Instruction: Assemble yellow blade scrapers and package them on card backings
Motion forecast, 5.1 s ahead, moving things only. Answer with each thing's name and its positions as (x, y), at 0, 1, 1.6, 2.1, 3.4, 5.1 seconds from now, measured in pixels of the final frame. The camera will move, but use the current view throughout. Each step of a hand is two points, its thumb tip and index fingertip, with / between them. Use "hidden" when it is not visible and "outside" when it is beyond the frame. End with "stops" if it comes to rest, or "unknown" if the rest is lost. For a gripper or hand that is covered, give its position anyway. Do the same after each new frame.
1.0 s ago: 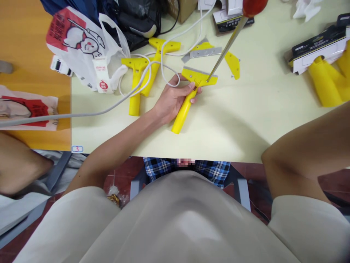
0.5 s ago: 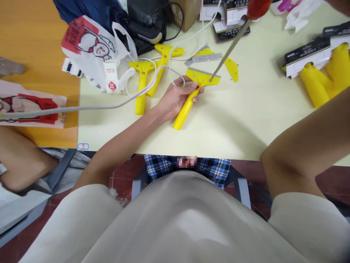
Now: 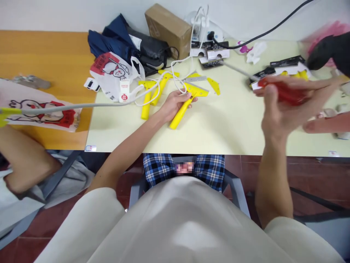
red-handled screwdriver: hidden (223, 95) (230, 94) stops
left hand: (193, 95)/(189, 93) (187, 86)/(184, 88) (189, 88)/(185, 89) (190, 89)/(184, 90) (189, 84)/(185, 86) (194, 89)/(190, 90)

